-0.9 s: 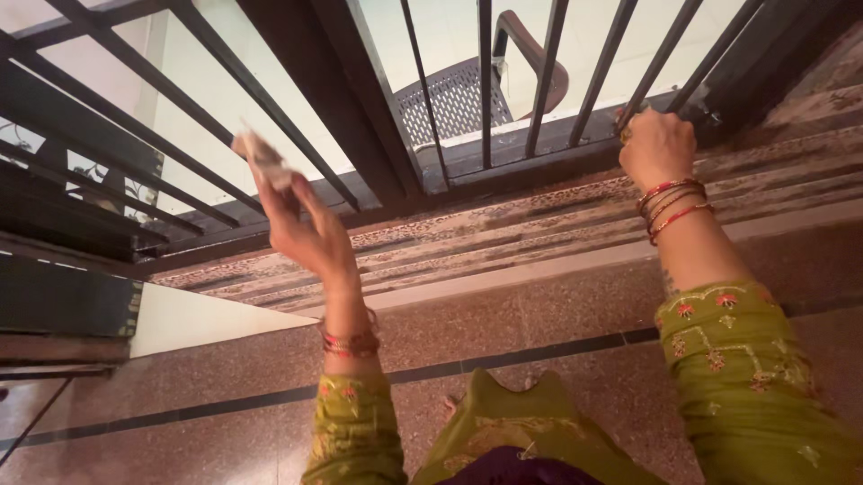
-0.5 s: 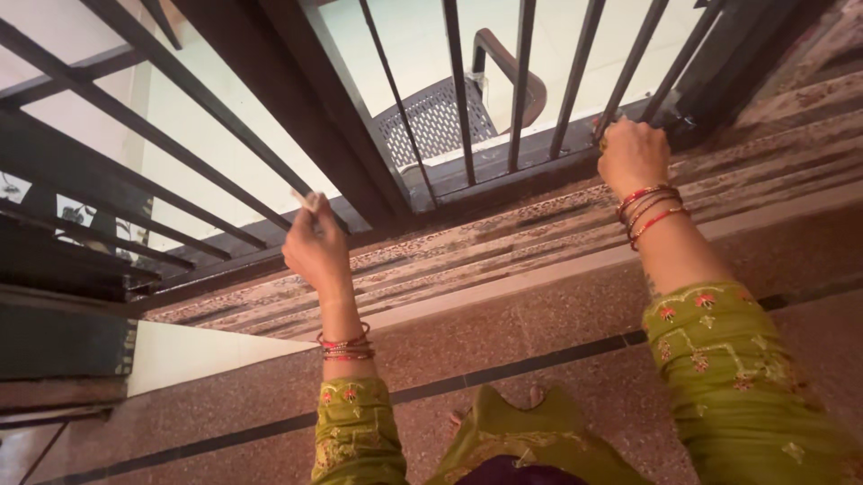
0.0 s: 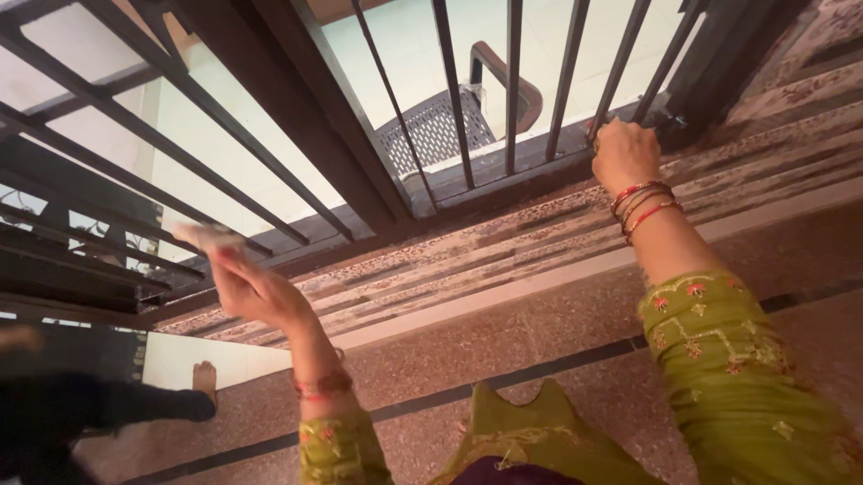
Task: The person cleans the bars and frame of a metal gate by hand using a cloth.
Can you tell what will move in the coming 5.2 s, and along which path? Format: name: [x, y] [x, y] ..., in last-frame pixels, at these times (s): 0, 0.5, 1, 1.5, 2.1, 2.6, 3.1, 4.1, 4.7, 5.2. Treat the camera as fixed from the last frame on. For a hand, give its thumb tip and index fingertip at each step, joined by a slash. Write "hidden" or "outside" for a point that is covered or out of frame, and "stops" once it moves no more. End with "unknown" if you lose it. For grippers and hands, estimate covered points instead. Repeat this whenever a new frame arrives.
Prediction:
small off-white cloth: [206, 237] [296, 231] [160, 230] [235, 230] [154, 243] [188, 253] [144, 294] [96, 314] [93, 289] [126, 303]
dark patterned rag: [597, 131] [598, 130] [601, 131] [606, 134] [607, 131] [607, 134] [609, 130] [625, 133] [634, 130] [623, 131]
left hand: [228, 246]/[258, 240] [302, 228]/[294, 243] [184, 240]/[163, 229] [251, 230]/[243, 247] [174, 243]/[172, 242] [208, 253]/[204, 267] [164, 293]/[177, 287] [116, 313]/[130, 311] [111, 286]/[120, 297] [134, 304]/[135, 309]
right hand: [608, 146]/[607, 144] [609, 149]/[609, 145] [609, 147]/[611, 145] [616, 148]/[614, 143] [618, 148]/[618, 143] [619, 149]/[620, 139] [618, 147]/[619, 141] [630, 144]/[621, 131] [642, 148]/[645, 141] [634, 147]/[633, 138]

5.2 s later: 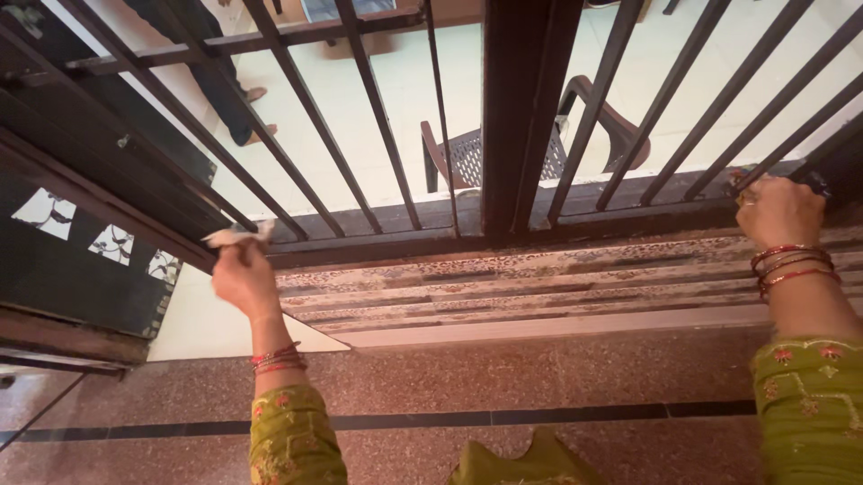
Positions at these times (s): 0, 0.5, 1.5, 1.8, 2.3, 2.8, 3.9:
small off-white cloth: [243, 236] [239, 237] [311, 236] [359, 219] [422, 218] [574, 190] [554, 183]
dark patterned rag: [740, 183] [745, 179] [740, 182] [741, 182] [730, 175] [719, 174] [773, 177]
left hand: [250, 239]/[248, 243] [243, 251]/[244, 242] [324, 245]/[326, 242] [372, 233]/[374, 229] [434, 236]/[431, 223] [575, 210]/[576, 201] [557, 203]/[551, 204]
right hand: [750, 200]/[749, 192] [751, 196]/[751, 191] [748, 202]/[751, 186] [745, 199]/[749, 192] [736, 188]/[732, 189] [713, 198]/[706, 192] [767, 197]/[771, 188]

